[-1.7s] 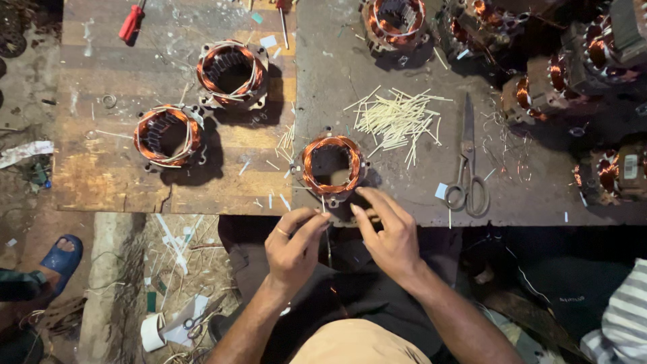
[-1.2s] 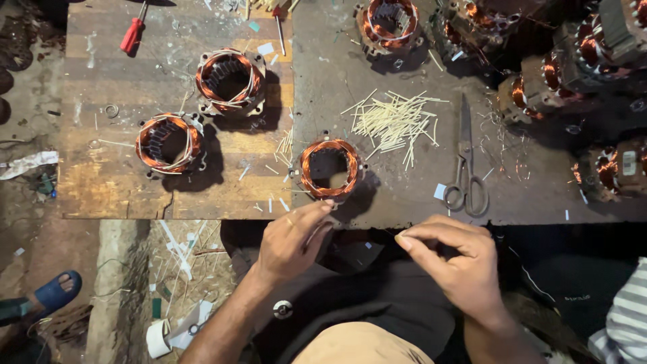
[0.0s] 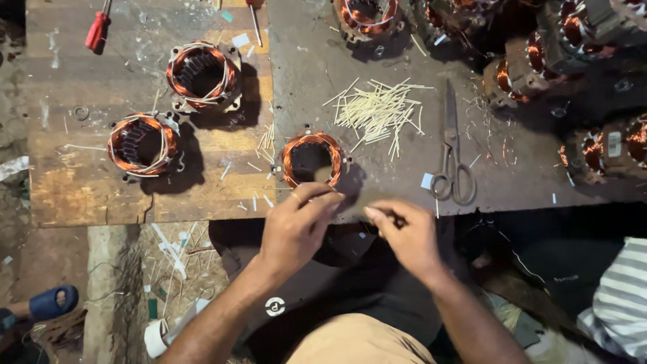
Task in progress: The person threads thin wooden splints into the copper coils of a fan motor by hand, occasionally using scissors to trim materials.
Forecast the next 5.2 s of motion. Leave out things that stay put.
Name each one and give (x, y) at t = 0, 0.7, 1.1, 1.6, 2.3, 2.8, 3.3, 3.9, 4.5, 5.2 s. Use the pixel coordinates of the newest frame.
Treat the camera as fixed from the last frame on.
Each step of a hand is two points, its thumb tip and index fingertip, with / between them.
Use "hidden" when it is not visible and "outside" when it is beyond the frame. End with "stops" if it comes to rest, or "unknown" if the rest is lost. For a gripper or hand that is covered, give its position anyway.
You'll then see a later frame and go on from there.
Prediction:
left hand: (335, 206)/(339, 197) (341, 209)/(352, 192) (337, 209)/(360, 177) (336, 206)/(347, 189) (336, 214)/(348, 193) (337, 212)/(351, 191) (339, 210)/(353, 189) (335, 214)/(347, 193) (339, 206)/(349, 190) (342, 206)/(349, 195)
right hand: (372, 214)/(370, 205) (368, 223)/(372, 204) (376, 223)/(376, 215) (419, 194)/(424, 191) (370, 203)/(371, 194) (368, 211)/(368, 205) (358, 222)/(360, 212) (368, 202)/(371, 199) (369, 206)/(372, 202) (372, 199)/(373, 195)

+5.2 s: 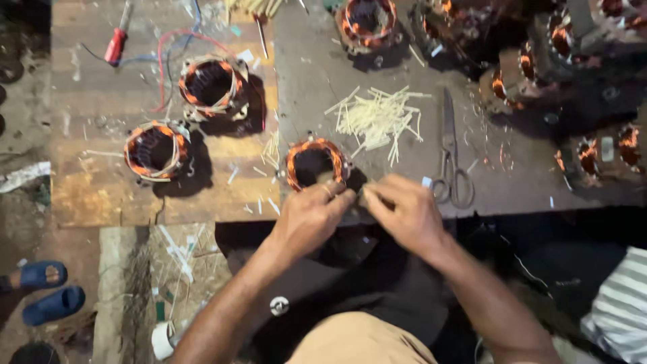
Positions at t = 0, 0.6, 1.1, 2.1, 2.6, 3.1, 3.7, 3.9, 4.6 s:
thin cream splint: hidden hidden hidden hidden hidden hidden hidden (418, 131) (415, 227)
left hand: (342, 205)/(349, 195) (346, 206)/(352, 194) (344, 206)/(353, 192) (346, 204)/(352, 190) (399, 298)/(407, 288) (338, 234)/(336, 221) (374, 311)/(384, 306) (331, 233)/(328, 215) (373, 229)/(372, 219)
right hand: (371, 198)/(372, 194) (424, 188)/(431, 182) (366, 213)/(369, 207) (363, 224)/(364, 213) (382, 186)/(386, 177) (346, 219)/(347, 212) (415, 135)/(418, 126) (420, 140)/(424, 134) (413, 232)/(438, 214)

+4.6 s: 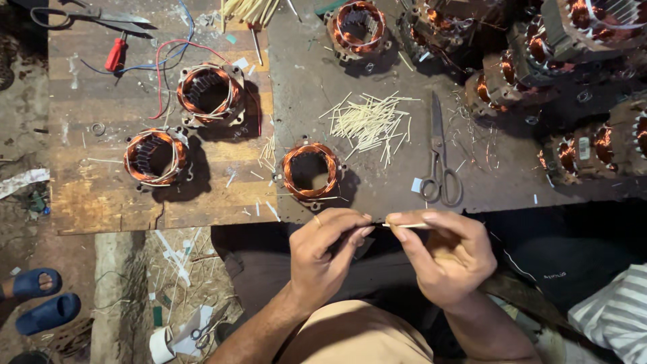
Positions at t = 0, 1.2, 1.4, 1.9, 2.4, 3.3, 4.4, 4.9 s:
thin cream splint: (404, 225) (400, 231) (391, 226) (344, 214) (332, 201) hidden hidden hidden
left hand: (365, 228)/(364, 219) (365, 229)/(363, 220) (360, 227)/(358, 213) (378, 244)/(381, 234) (286, 232)/(278, 211) (326, 215)/(334, 199) (333, 204)/(348, 181) (331, 201)/(340, 186)
right hand: (402, 230)/(426, 213) (401, 235)/(422, 220) (391, 228)/(406, 219) (350, 230)/(379, 181) (351, 170)/(348, 155) (397, 213)/(393, 210) (365, 210)/(367, 206) (406, 188)/(411, 178)

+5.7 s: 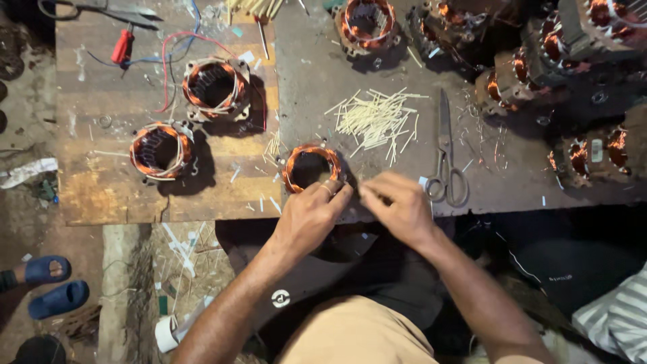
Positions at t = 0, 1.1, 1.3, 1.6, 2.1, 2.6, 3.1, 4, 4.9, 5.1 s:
right hand: (368, 194)/(368, 186) (359, 206)/(360, 200) (354, 210)/(356, 204) (365, 196)/(366, 192) (427, 173)/(431, 167) (366, 198)/(367, 191) (359, 207)/(361, 200) (360, 210)/(360, 203) (361, 214)/(366, 209) (361, 209)/(372, 207)

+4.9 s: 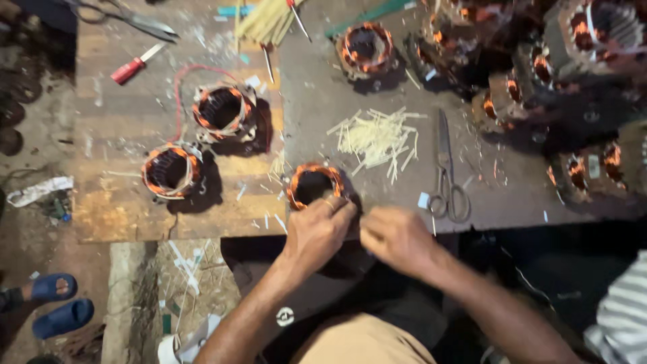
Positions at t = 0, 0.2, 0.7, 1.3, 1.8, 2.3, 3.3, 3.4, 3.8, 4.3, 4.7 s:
copper-wound motor stator: (315, 188) (313, 188) (313, 186) (314, 186) (312, 187) (311, 189) (303, 196) stops
left hand: (346, 216)/(353, 205) (344, 217)/(350, 207) (347, 211)/(349, 199) (344, 214)/(351, 204) (344, 218)/(348, 207) (352, 227)/(361, 212) (331, 233)/(304, 159) (348, 214)/(347, 163) (326, 278)/(330, 262) (378, 328)/(379, 321) (338, 241)/(338, 232)
right hand: (362, 230)/(367, 225) (362, 225)/(372, 223) (376, 218)/(379, 209) (362, 222)/(364, 217) (367, 210)/(369, 203) (412, 187)/(411, 183) (348, 232)/(344, 224) (347, 233)/(343, 225) (363, 238)/(359, 232) (405, 160)/(405, 148) (410, 155)/(413, 149)

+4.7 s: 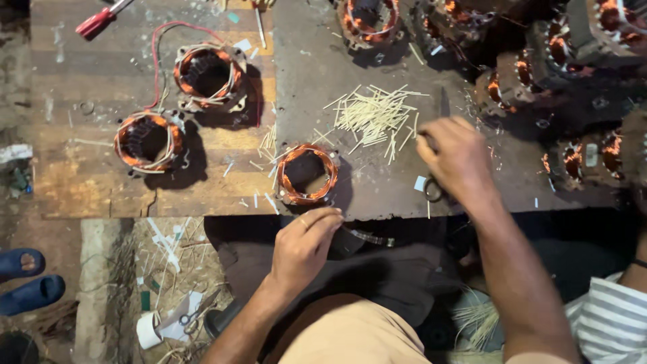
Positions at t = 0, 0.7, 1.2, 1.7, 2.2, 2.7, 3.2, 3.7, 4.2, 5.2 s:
thin cream splint: (416, 125) (392, 229) (385, 227) (380, 224) (344, 215) (318, 209) hidden hidden hidden hidden
left hand: (340, 224)/(341, 215) (363, 231)/(361, 220) (363, 230)/(360, 220) (359, 231)/(355, 218) (350, 235)/(353, 226) (303, 230)/(271, 198) (324, 211)/(324, 202) (341, 198)/(344, 182) (338, 199)/(345, 188) (335, 199)/(344, 188)
right hand: (418, 137)/(421, 130) (392, 232)/(412, 218) (385, 230)/(402, 216) (381, 228)/(394, 219) (345, 224)/(364, 195) (338, 214)/(336, 199) (412, 222)/(411, 219) (367, 204)/(369, 194) (415, 195)/(422, 193) (361, 196)/(361, 189)

